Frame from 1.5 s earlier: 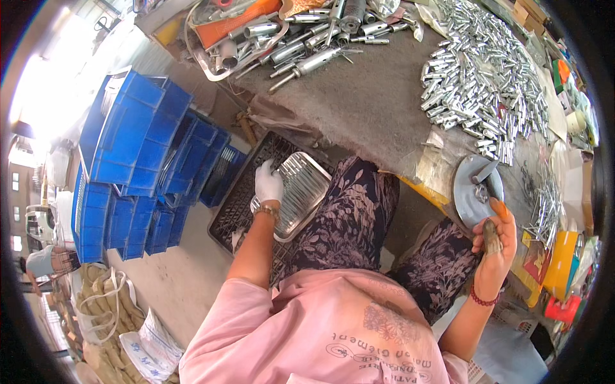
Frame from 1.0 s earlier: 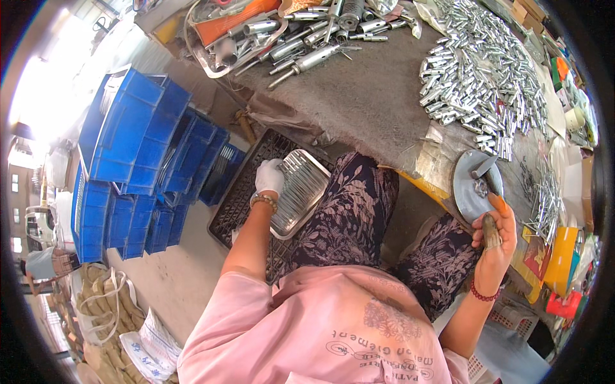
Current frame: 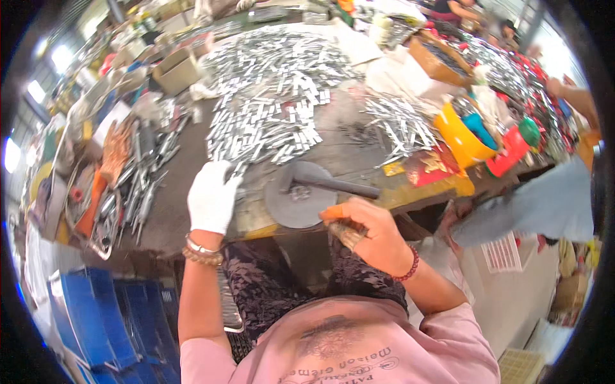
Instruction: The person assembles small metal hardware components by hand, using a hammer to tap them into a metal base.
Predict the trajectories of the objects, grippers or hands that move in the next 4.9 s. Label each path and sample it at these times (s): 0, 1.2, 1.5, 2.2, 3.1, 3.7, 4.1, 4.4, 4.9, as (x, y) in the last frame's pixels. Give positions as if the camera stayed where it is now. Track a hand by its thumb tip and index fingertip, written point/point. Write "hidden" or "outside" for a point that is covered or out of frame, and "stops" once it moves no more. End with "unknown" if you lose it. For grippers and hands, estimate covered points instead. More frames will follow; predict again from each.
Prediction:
silver metal sleeve: (234, 173) (283, 210) (286, 211) (288, 217) (286, 217) (288, 215) stops
thin metal rod: hidden (307, 206) (305, 208) (306, 213) (316, 210) (320, 208) (321, 207) (308, 210) hidden
left hand: (237, 180)/(229, 168) (288, 224)/(283, 208) (289, 217)/(285, 208) (289, 223)/(287, 213) stops
right hand: (338, 229)/(326, 216) (329, 211)/(317, 203) (327, 212)/(318, 206) (325, 215)/(317, 209) (343, 186)/(334, 177) (371, 152)/(375, 144) (357, 169)/(350, 161) (320, 209)/(308, 205) (313, 212)/(305, 207)

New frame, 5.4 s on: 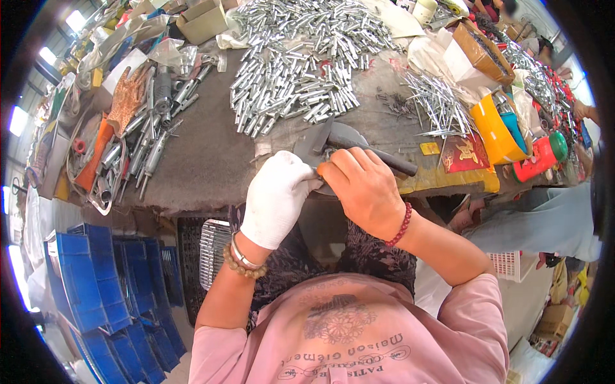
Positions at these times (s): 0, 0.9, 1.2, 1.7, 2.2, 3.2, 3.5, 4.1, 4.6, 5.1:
small dark-handled hammer: (354, 147) (354, 147) (354, 147) (354, 147) (354, 147) (354, 147) (354, 147) (354, 147) (361, 162) (354, 167)
right hand: (331, 184)/(332, 177) (333, 182)/(332, 178) (343, 176)/(335, 170) (340, 180)/(337, 180) (361, 175)/(350, 164) (345, 167)/(334, 160) (336, 177)/(335, 176) (353, 172)/(340, 151) (388, 185)/(367, 151) (386, 196)/(363, 163)

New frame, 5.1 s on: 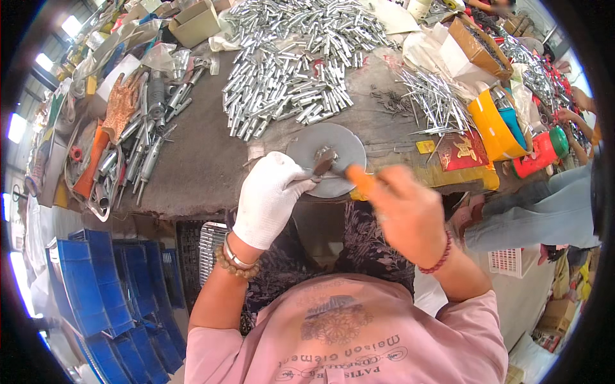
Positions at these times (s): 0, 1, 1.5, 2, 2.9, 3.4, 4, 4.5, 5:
small dark-handled hammer: (344, 170) (362, 144) (362, 144) (362, 144) (340, 169) (351, 137) stops
silver metal sleeve: (307, 178) (309, 181) (310, 180) (303, 180) (303, 180) (303, 184) (298, 190) (204, 250) (211, 250)
thin metal rod: (332, 177) (339, 180) (340, 180) (332, 178) (324, 177) (328, 192) (313, 219) hidden hidden
left hand: (308, 188)/(305, 179) (305, 189)/(316, 170) (305, 190)/(315, 170) (297, 189)/(306, 171) (299, 189)/(300, 178) (297, 189)/(299, 174) (304, 207)/(285, 179) (213, 252)/(199, 246) (215, 248)/(203, 250)
right hand: (380, 198)/(354, 165) (374, 184)/(366, 177) (375, 182)/(367, 177) (367, 177)/(358, 175) (370, 187)/(348, 168) (352, 209)/(350, 193) (323, 247)/(317, 229) (368, 174)/(359, 149) (371, 176)/(361, 153)

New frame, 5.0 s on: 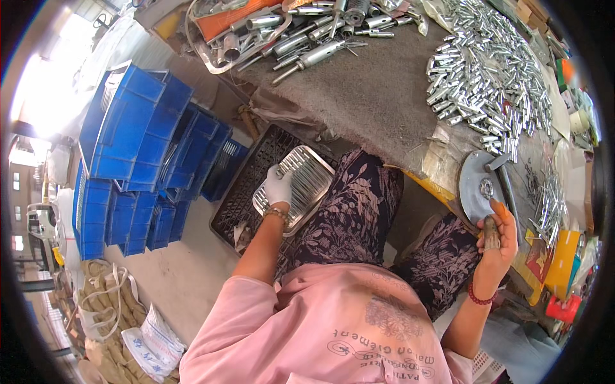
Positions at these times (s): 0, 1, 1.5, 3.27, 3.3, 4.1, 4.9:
silver metal sleeve: hidden (443, 108) (437, 118) (458, 192) (458, 192) (454, 191) (437, 173)
left hand: (290, 172)/(276, 165) (442, 120)/(444, 106) (436, 127)/(439, 109) (451, 194)/(459, 187) (451, 194)/(459, 187) (447, 193)/(457, 186) (435, 181)/(444, 176)
right hand: (488, 226)/(494, 203) (510, 247)/(517, 233) (523, 240)/(528, 222) (483, 221)/(484, 215) (483, 220)/(484, 215) (528, 211)/(530, 203) (452, 193)/(462, 183)

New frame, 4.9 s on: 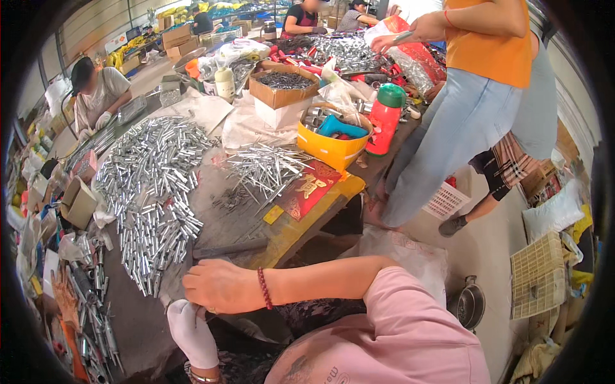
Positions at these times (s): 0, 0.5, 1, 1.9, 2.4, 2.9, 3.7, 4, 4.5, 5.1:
small dark-handled hammer: (221, 251) (221, 251) (221, 251) (221, 251) (204, 250) (219, 278) (220, 271) (220, 279) (217, 266) (234, 251)
silver metal sleeve: (195, 307) (202, 306) (209, 299) (198, 303) (198, 304) (209, 300) (209, 298) (209, 297) (209, 299) (203, 304)
thin metal rod: hidden hidden hidden (208, 295) (216, 289) (224, 286) (226, 283) (222, 286) (227, 282) (221, 287)
right hand: (208, 304)/(199, 296) (213, 294)/(207, 291) (218, 289)/(210, 287) (213, 285)/(206, 278) (222, 259)/(214, 249) (256, 278)/(216, 269) (249, 266)/(217, 256) (253, 284)/(214, 282) (245, 271)/(211, 259) (234, 267)/(221, 259)

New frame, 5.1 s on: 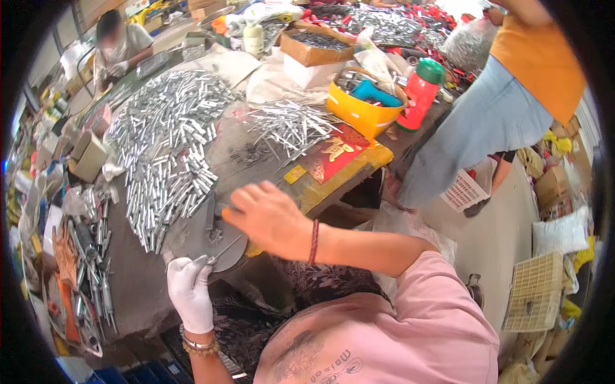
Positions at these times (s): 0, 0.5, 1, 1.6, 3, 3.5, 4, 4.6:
small dark-handled hammer: (219, 213) (219, 213) (219, 213) (219, 213) (237, 204) (240, 204) (245, 209) (245, 209)
silver metal sleeve: (208, 263) (202, 265) (205, 267) (207, 270) (204, 348) hidden hidden hidden
thin metal rod: (229, 247) (228, 270) (226, 282) (234, 285) hidden hidden hidden hidden
silver metal sleeve: hidden hidden hidden hidden hidden hidden (155, 247) (207, 256)
left hand: (210, 269)/(204, 261) (198, 272)/(181, 249) (209, 280)/(189, 260) (209, 292)/(200, 272) (204, 347)/(197, 352) (175, 359)/(172, 360) (161, 247)/(153, 246) (210, 261)/(203, 256)
right hand: (246, 226)/(232, 216) (248, 276)/(238, 264) (243, 293)/(232, 284) (247, 302)/(236, 286) (238, 241)/(223, 211) (233, 254)/(216, 227) (237, 265)/(217, 245) (287, 165)/(282, 160)

